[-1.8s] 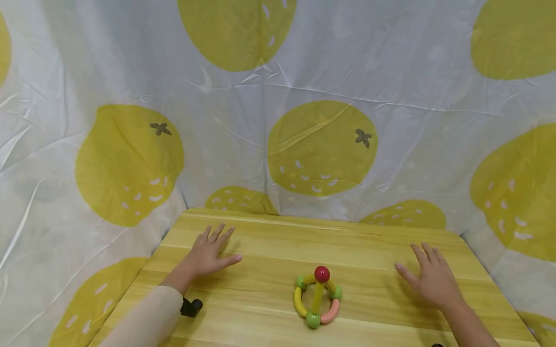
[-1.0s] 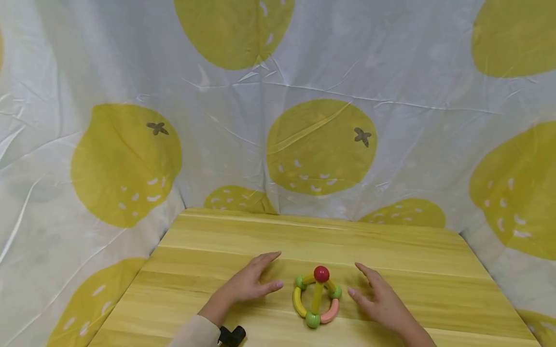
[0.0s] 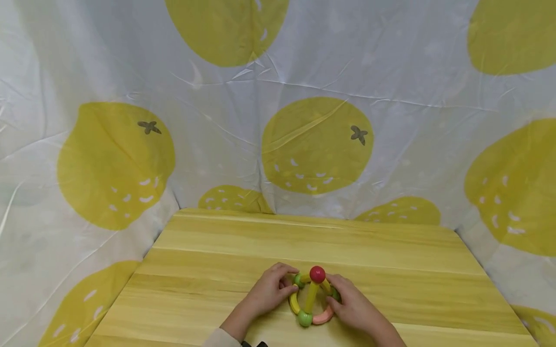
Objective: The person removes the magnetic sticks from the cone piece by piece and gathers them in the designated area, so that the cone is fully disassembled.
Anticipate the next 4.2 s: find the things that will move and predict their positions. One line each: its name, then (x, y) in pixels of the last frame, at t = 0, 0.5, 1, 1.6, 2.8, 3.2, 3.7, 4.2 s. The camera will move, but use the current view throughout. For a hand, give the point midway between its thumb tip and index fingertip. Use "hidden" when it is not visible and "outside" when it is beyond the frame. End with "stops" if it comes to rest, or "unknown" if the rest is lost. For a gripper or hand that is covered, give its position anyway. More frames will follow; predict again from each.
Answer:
red magnetic ball: (317, 275) (311, 264) (311, 264) (310, 265) (300, 259) (278, 252) (271, 259) (272, 260)
straight yellow magnetic stick: (306, 278) hidden hidden hidden (313, 264) stops
straight yellow magnetic stick: (311, 298) (299, 279) hidden hidden (303, 279) stops
green magnetic ball: (305, 318) (288, 294) (288, 296) hidden (287, 295) stops
left hand: (293, 282) (290, 266) (305, 261) (310, 268) (298, 262) (275, 254) (267, 260) (268, 260)
right hand: (314, 288) (308, 284) (298, 279) stops

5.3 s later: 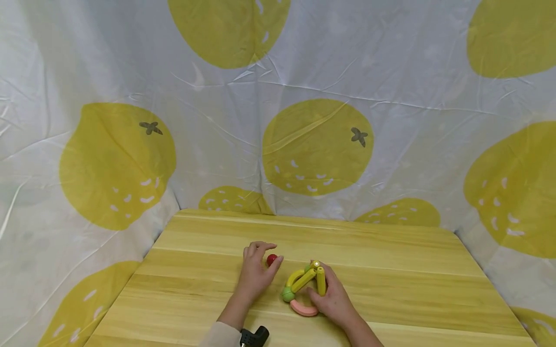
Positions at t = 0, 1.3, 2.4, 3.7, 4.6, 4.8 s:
straight yellow magnetic stick: (321, 281) (327, 277) (325, 276) (315, 282) (312, 273) (311, 273)
straight yellow magnetic stick: (314, 265) (319, 264) (314, 268) (294, 275) (270, 283) (269, 285)
straight yellow magnetic stick: (303, 280) (281, 276) (270, 308) (295, 340) (316, 337) (316, 336)
green magnetic ball: (288, 294) (294, 291) (293, 303) (301, 327) (316, 318) (316, 317)
ring of curved magnetic sticks and green balls: (307, 293) (311, 290) (310, 294) (305, 306) (308, 299) (308, 299)
left hand: (276, 255) (279, 281) (259, 294) (293, 272) (251, 280) (250, 283)

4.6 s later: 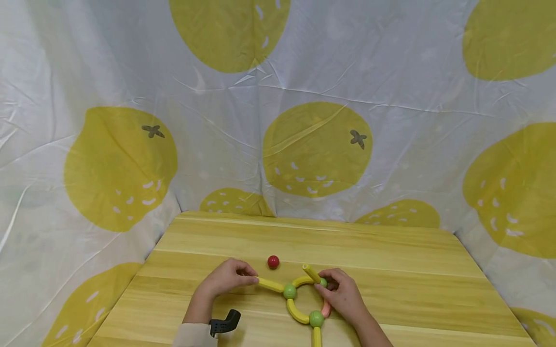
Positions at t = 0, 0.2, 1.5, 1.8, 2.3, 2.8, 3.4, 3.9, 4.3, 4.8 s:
straight yellow magnetic stick: (312, 274) (311, 274) (300, 280) (299, 282) (298, 283) (275, 270) (274, 275) stops
straight yellow magnetic stick: (270, 284) (269, 286) hidden hidden (273, 300) (268, 296) (268, 296) (268, 296) (271, 297) (279, 297)
straight yellow magnetic stick: (316, 337) (316, 337) (317, 337) (319, 338) (322, 339) (326, 337) (326, 337) (326, 337) (330, 338) (338, 337)
green magnetic ball: (316, 319) (316, 318) (315, 319) (317, 320) (319, 322) (321, 319) (321, 319) (321, 319) (325, 320) (334, 320)
ring of curved magnetic sticks and green balls: (308, 300) (308, 300) (308, 301) (308, 302) (309, 304) (311, 302) (311, 302) (311, 302) (314, 303) (322, 302)
left hand: (252, 281) (251, 284) (287, 283) (285, 283) (282, 284) (259, 270) (258, 275) (258, 277) (258, 277) (261, 284)

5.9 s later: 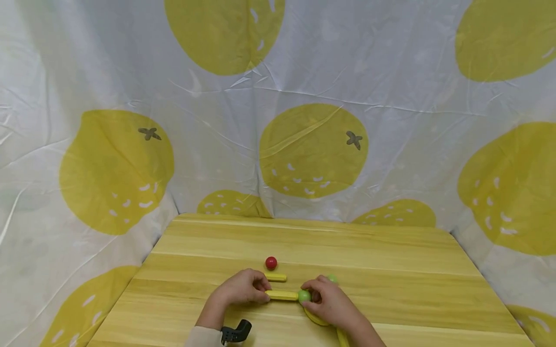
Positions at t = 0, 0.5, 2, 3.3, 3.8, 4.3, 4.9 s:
straight yellow magnetic stick: (282, 295) (283, 291) (269, 288) stops
straight yellow magnetic stick: (342, 338) (342, 337) (343, 336) (344, 335) (320, 328) (303, 316) (297, 307)
green magnetic ball: hidden hidden hidden (337, 315) (330, 305) (323, 304) (319, 306)
ring of curved magnetic sticks and green balls: (324, 302) (325, 300) (326, 299) (326, 299) (333, 289) (334, 291) (335, 300)
left hand: (264, 298) (266, 293) (254, 290) (253, 284) (258, 285) (280, 307) (283, 313)
right hand: (295, 299) (296, 295) (298, 295) (325, 315) (320, 304) (313, 300) (309, 300)

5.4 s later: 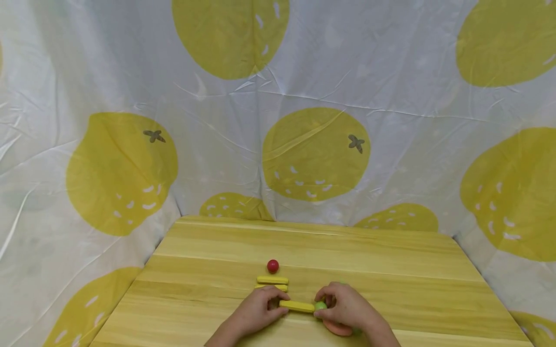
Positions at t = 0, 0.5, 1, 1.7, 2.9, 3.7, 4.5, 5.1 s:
straight yellow magnetic stick: (297, 307) (296, 302) (294, 302) (274, 298) (271, 296) hidden (269, 295) (269, 295)
left hand: (284, 309) (282, 305) (280, 303) (261, 301) (257, 298) (293, 310) (311, 307) (311, 307)
right hand: (307, 311) (306, 308) (308, 307) (308, 307) (317, 292) (319, 296) (315, 298) (316, 301)

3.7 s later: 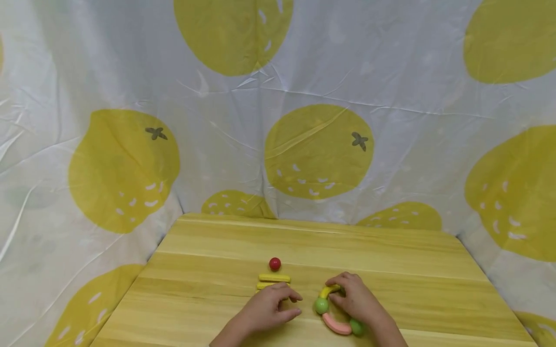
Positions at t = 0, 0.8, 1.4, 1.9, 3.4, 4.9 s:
green magnetic ball: (321, 306) (315, 303) (314, 304) (314, 303) (273, 261) (263, 264)
ring of curved magnetic sticks and green balls: (342, 309) (336, 315) (334, 317) (334, 318) (334, 316) hidden
left hand: (296, 309) (313, 305) (313, 305) (313, 305) (271, 262) (258, 265)

